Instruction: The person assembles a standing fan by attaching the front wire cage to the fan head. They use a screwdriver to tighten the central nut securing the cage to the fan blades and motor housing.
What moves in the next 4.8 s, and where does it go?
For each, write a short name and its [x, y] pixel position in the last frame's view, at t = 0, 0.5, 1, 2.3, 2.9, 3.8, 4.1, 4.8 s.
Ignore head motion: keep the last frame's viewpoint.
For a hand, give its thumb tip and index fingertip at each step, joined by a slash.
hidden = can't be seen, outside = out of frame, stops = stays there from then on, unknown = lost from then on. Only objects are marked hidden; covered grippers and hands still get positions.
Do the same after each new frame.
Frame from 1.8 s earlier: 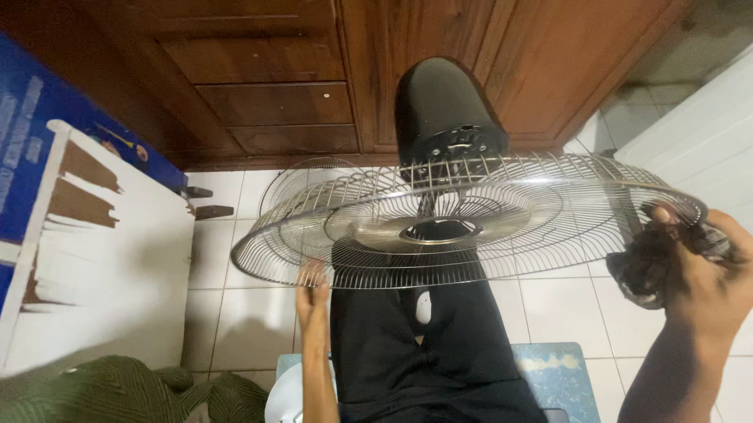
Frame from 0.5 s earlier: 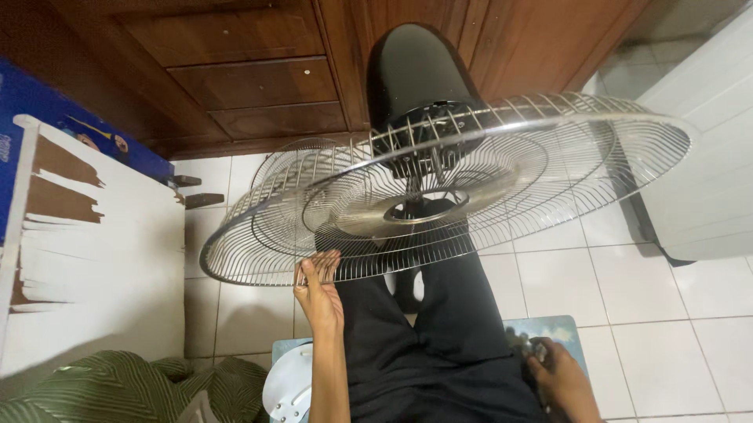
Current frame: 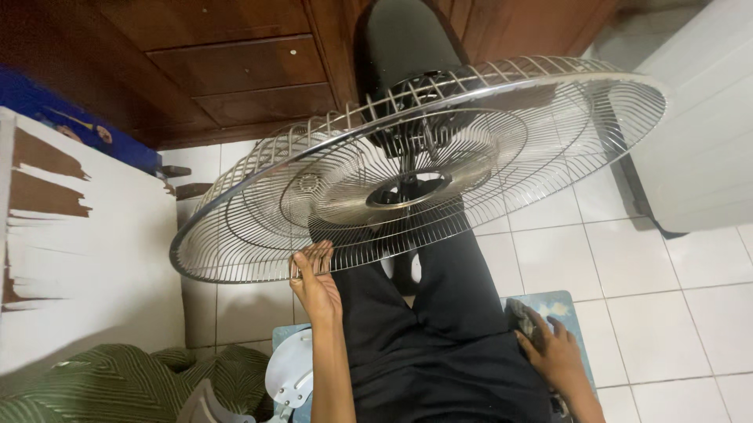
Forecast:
round chrome wire fan cage: [409, 186] [412, 188] [413, 180] [390, 193] [413, 171] [412, 148] [413, 147] [418, 156]
dark patterned rag: [526, 325] [516, 341] stops
left hand: [295, 253]/[314, 246] [297, 255]/[315, 249] [328, 249]/[347, 241] [253, 262]/[271, 259] [287, 250]/[309, 244] [320, 222]/[321, 215] [332, 222]/[325, 216] [340, 217]/[327, 211]
right hand: [516, 337]/[531, 305] [499, 232]/[509, 214] [566, 192]/[567, 189] [585, 183]/[648, 128] [605, 185]/[595, 171] [611, 157]/[605, 145] [571, 169]/[591, 144] [546, 177]/[561, 157]

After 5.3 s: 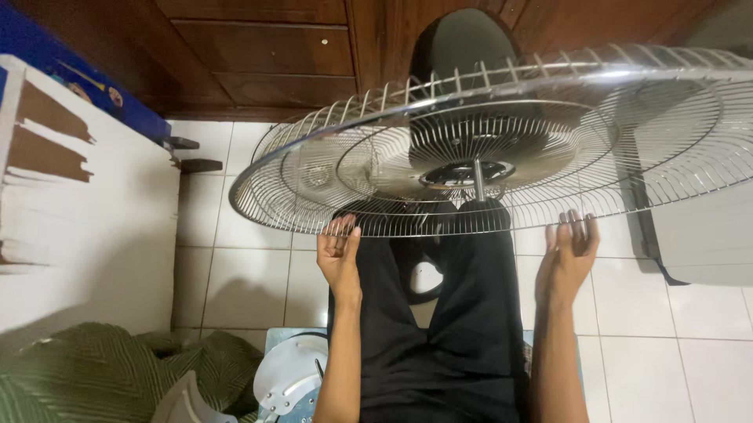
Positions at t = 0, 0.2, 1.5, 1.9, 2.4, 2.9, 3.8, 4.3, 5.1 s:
round chrome wire fan cage: [468, 168] [466, 167] [442, 176] [442, 176] [442, 176] [442, 176] [442, 176] [442, 176] [463, 198]
black-handled screwdriver: hidden hidden outside outside outside outside [384, 370] [466, 339] [531, 296]
small metal screw: hidden hidden hidden hidden hidden hidden [356, 383] [430, 347] hidden
left hand: [358, 232]/[341, 219] [351, 239]/[334, 226] [222, 404]/[219, 397] outside/[284, 416] outside/[295, 417] outside [347, 396]/[339, 390] [430, 358]/[415, 331] [425, 258]/[425, 242]
right hand: [565, 227]/[592, 215] [535, 246]/[562, 239] [292, 404]/[283, 386] [316, 407]/[317, 411] [313, 411]/[321, 411] outside [366, 384]/[362, 366] [439, 345]/[435, 341] [501, 298]/[498, 291]

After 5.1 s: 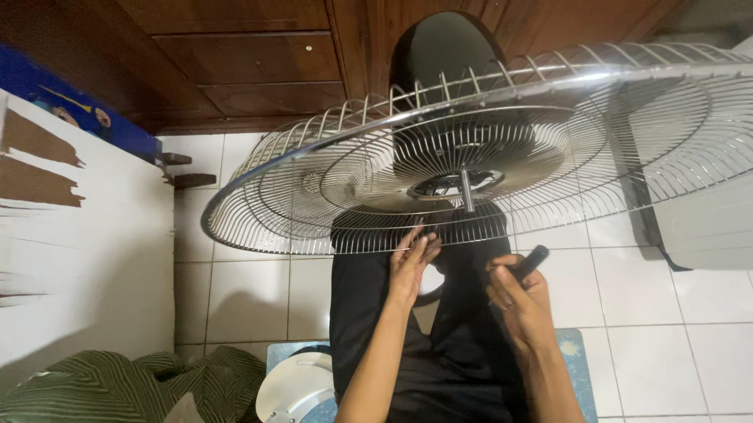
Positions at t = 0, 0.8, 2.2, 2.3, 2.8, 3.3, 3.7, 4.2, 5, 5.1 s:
round chrome wire fan cage: [455, 177] [449, 155] [462, 152] [461, 150] [461, 152] [460, 151] [460, 151] [461, 149] [466, 143] [465, 143]
black-handled screwdriver: [527, 264] [542, 254] [536, 179] [535, 177] [541, 167] [534, 161] [521, 168] [518, 161] [526, 153] [530, 149]
small metal screw: hidden [497, 251] [479, 167] [478, 166] [481, 154] [478, 143] [476, 137] [480, 128] [483, 123] [481, 121]
left hand: [422, 241]/[421, 226] [429, 241]/[434, 232] stops
right hand: [498, 270]/[495, 264] [506, 257]/[509, 249] [477, 178]/[493, 169] [477, 177]/[493, 168] [480, 166]/[496, 156] [473, 158]/[489, 145] [480, 156]/[486, 138] [477, 141]/[488, 130] [481, 135]/[496, 125] [480, 134]/[495, 124]

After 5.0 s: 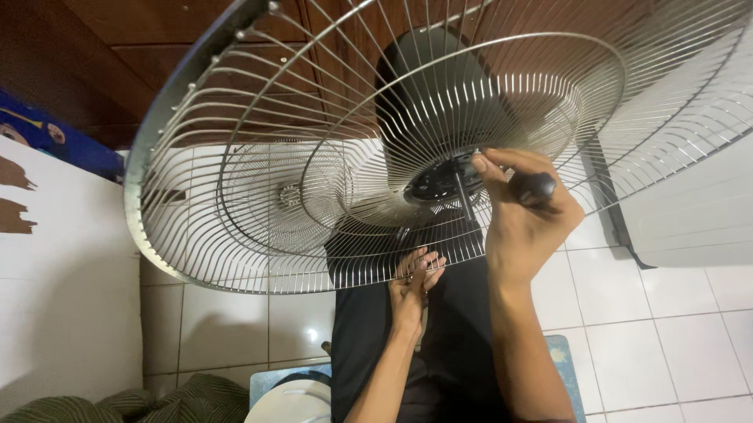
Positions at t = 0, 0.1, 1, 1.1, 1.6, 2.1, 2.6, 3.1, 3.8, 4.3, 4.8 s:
black-handled screwdriver: [529, 188] [534, 183] [538, 179] [538, 179] [535, 181] [541, 171] [548, 176] [548, 184] [625, 253] [571, 277] [533, 247]
right hand: [475, 163]/[492, 153] [473, 162]/[490, 152] [479, 157]/[491, 148] [479, 158]/[491, 148] [476, 162]/[487, 152] [478, 159]/[487, 147] [478, 153]/[493, 149] [477, 158]/[495, 150] [628, 267]/[599, 237] [558, 278]/[576, 280] [517, 244]/[536, 247]

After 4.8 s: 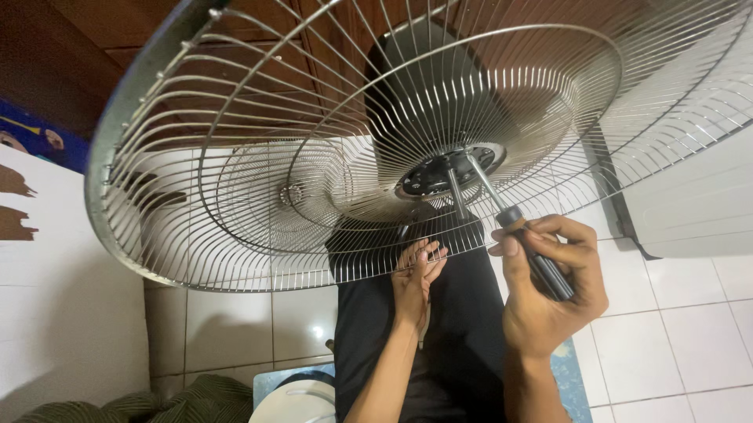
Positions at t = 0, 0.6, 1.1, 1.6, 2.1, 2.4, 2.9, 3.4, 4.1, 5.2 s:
black-handled screwdriver: [525, 239] [520, 229] [514, 231] [504, 226] [510, 229] [505, 227] [507, 228] stops
right hand: [509, 236]/[528, 239] [516, 231]/[541, 238] [526, 227]/[524, 226] [527, 229]/[508, 225] [517, 236]/[512, 230] [528, 236]/[493, 238] [536, 242]/[498, 241] [543, 245]/[512, 246] [542, 246]/[510, 247] [530, 247]/[530, 254]

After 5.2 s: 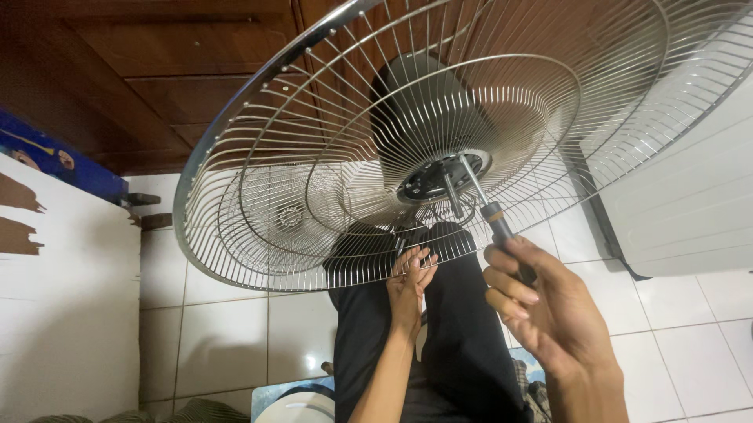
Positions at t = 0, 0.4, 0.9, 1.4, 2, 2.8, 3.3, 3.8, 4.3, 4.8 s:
right hand: [515, 245]/[516, 252] [528, 238]/[488, 248] [522, 245]/[513, 255] [536, 244]/[491, 243] [522, 251]/[487, 254] [531, 253]/[498, 259] [526, 254]/[499, 263] [517, 253]/[516, 268] [527, 247]/[490, 262] [521, 250]/[487, 259]

